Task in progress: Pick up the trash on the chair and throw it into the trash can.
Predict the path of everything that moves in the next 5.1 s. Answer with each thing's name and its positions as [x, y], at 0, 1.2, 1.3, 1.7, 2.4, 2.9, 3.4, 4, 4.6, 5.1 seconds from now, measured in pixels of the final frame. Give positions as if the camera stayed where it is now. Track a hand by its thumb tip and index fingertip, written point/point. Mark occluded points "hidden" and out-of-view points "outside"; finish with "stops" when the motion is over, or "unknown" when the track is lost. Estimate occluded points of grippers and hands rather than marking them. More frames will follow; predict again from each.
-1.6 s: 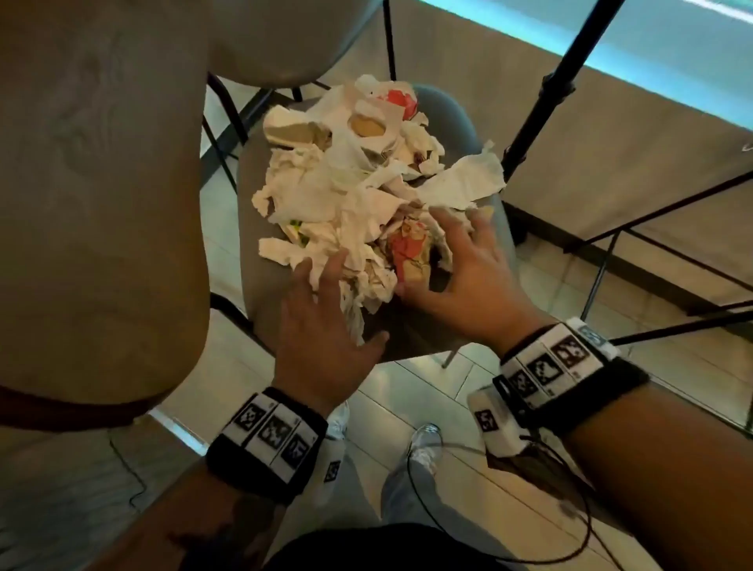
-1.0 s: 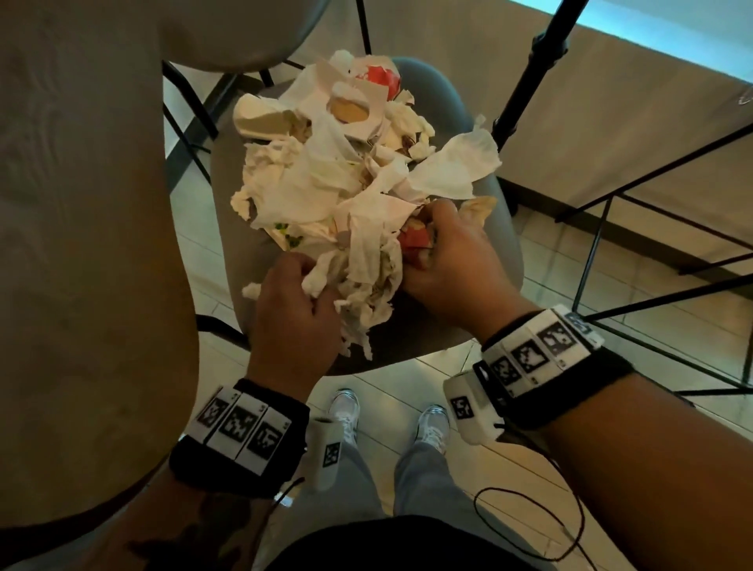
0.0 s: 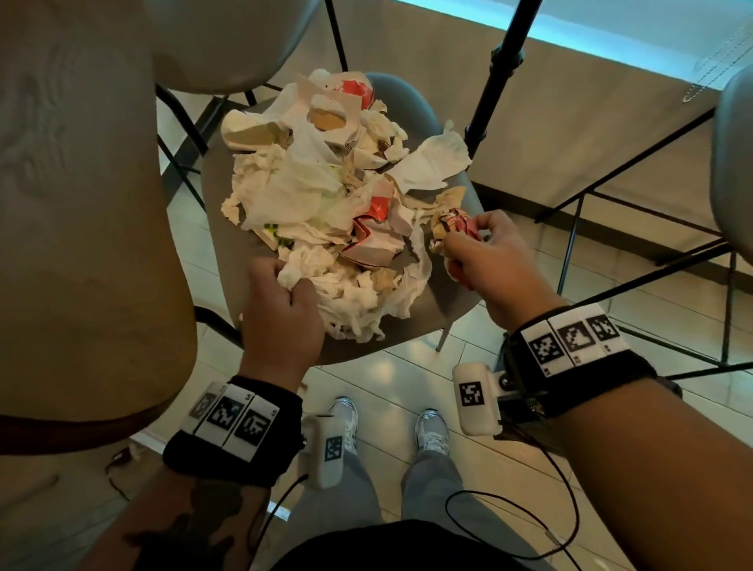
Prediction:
crumpled white tissue wad: [332, 290] [582, 274] [611, 323] [577, 406] [561, 390] [561, 390] hidden hidden hidden hidden
crumpled red and brown wrapper: [455, 233] [681, 341] [701, 385] [644, 441] [579, 383] stops
white and brown napkin bunch: hidden [304, 279] [304, 279] [304, 279] [304, 279] [304, 279] [304, 279] [323, 276] [328, 247] [489, 292]
red and white paper carton: [376, 230] [376, 230] [376, 230] [376, 230] [376, 230] [376, 230] [376, 230] [368, 236] [410, 184] [596, 278]
left hand: [297, 274]/[285, 260] [661, 281]/[679, 271] [691, 320]/[705, 318] [638, 394]/[633, 389] [604, 372]/[582, 344] [511, 407]/[509, 391] [350, 302]/[303, 255] [338, 287]/[312, 265] [318, 259]/[310, 249] unknown
right hand: [439, 240]/[457, 224] [736, 359]/[745, 335] outside [695, 428]/[695, 438] [663, 421]/[647, 429] [594, 394]/[591, 398] [427, 227]/[443, 171] [374, 238]/[382, 207] [404, 178]/[421, 158] unknown

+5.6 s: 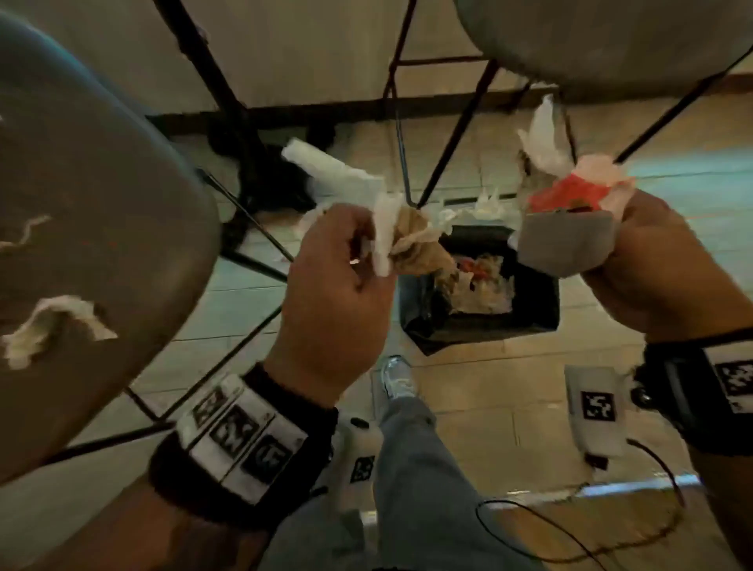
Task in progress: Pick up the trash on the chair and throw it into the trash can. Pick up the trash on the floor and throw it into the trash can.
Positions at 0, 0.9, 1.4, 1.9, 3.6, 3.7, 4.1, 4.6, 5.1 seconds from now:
white and brown napkin bunch: [391, 230] [448, 270] hidden hidden hidden hidden hidden hidden hidden
red and white paper carton: [569, 214] [481, 260] hidden hidden hidden hidden hidden hidden hidden
left hand: [382, 243]/[379, 229] [432, 305]/[416, 271] unknown
right hand: [576, 197]/[548, 190] [464, 253]/[491, 246] unknown

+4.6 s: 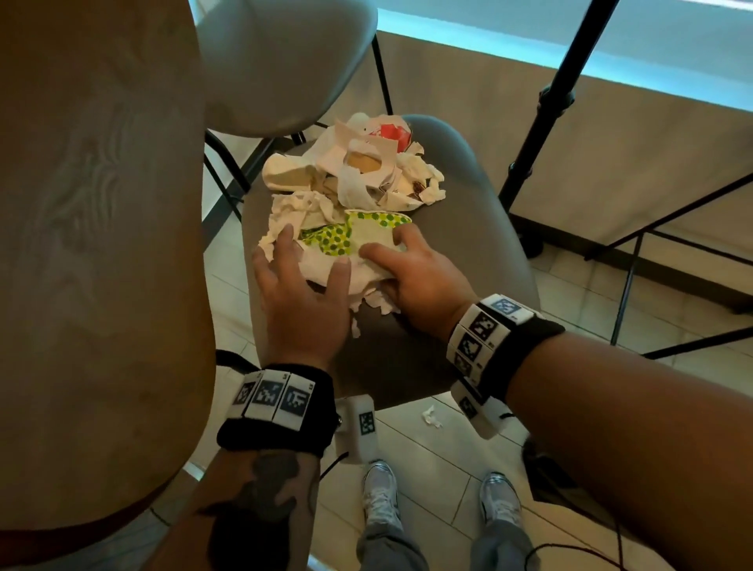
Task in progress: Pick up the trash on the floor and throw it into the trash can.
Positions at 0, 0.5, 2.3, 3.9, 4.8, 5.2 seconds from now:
green dotted paper with white napkin: [374, 239] [379, 250] [688, 508] [618, 472] stops
green dotted paper piece: [327, 239] [340, 257] [691, 476] hidden hidden hidden
left hand: [342, 258]/[289, 224] [356, 263]/[338, 246] [692, 489]/[675, 463] unknown
right hand: [372, 279]/[359, 249] [387, 294]/[370, 234] [720, 522]/[730, 536] unknown

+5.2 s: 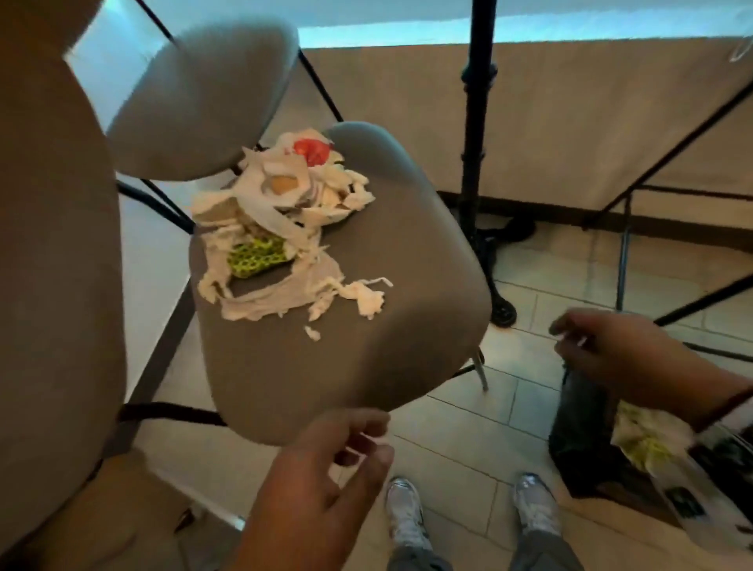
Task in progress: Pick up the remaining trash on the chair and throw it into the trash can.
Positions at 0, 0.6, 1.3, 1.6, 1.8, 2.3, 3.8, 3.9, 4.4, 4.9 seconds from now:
white tissue strips: [294, 288] [294, 288] [308, 329] [309, 328] [308, 306] [280, 291] [724, 412] [710, 417] [725, 437] hidden
torn white and brown paper bunch: [282, 185] [282, 185] [313, 240] [321, 250] [325, 255] [353, 249] outside outside [714, 450] hidden
left hand: [398, 459]/[401, 430] [348, 311]/[297, 252] [324, 347]/[297, 320] [336, 337]/[273, 278] [325, 328]/[301, 291] [285, 320]/[290, 309] [734, 452]/[741, 450] [732, 458]/[727, 447] [694, 468]/[642, 414] [480, 416]/[471, 385]
right hand: [559, 355]/[548, 340] [268, 235]/[237, 155] [312, 284]/[316, 259] [317, 292]/[326, 268] [324, 298]/[332, 274] [341, 275]/[360, 256] outside outside outside [557, 320]/[560, 315]

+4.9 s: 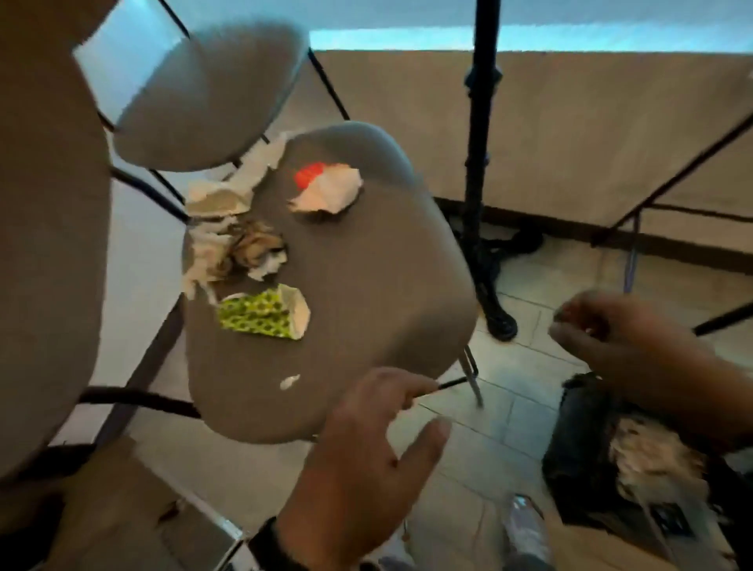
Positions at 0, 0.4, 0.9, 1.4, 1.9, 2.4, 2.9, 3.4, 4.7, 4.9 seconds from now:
flattened green dotted paper cup: [264, 312] [264, 312] [301, 311] [295, 306] [300, 344] [302, 340] [596, 400] [713, 455] stops
crushed red and white wrapper: [326, 188] [326, 188] [323, 216] [356, 237] [367, 244] [401, 252] [729, 475] outside hidden hidden
left hand: [452, 426]/[445, 393] [314, 372]/[211, 274] [305, 336]/[266, 290] [306, 368]/[256, 289] [302, 391]/[266, 305] [293, 377]/[276, 308] [626, 435]/[624, 400] outside/[688, 428] [274, 246]/[196, 197] [278, 253]/[223, 216]
right hand: [546, 334]/[549, 329] [279, 233]/[265, 134] [329, 239]/[310, 207] [348, 263]/[344, 231] [365, 270]/[355, 238] [397, 283]/[389, 245] [702, 483]/[719, 460] outside [205, 205]/[194, 148] [226, 219]/[214, 193]

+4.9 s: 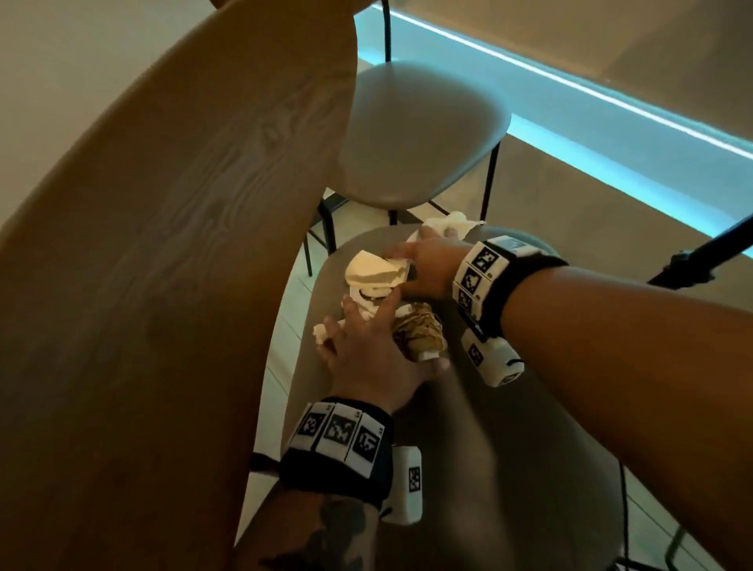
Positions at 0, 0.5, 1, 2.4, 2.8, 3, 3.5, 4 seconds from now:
crumpled brown paper with tissue: [416, 330] [438, 378] outside outside hidden hidden hidden hidden
long white napkin: [445, 228] [447, 290] [733, 513] outside stops
left hand: [445, 362]/[400, 289] [444, 386]/[438, 368] outside outside unknown
right hand: [395, 288]/[386, 250] [478, 344]/[498, 348] outside outside unknown

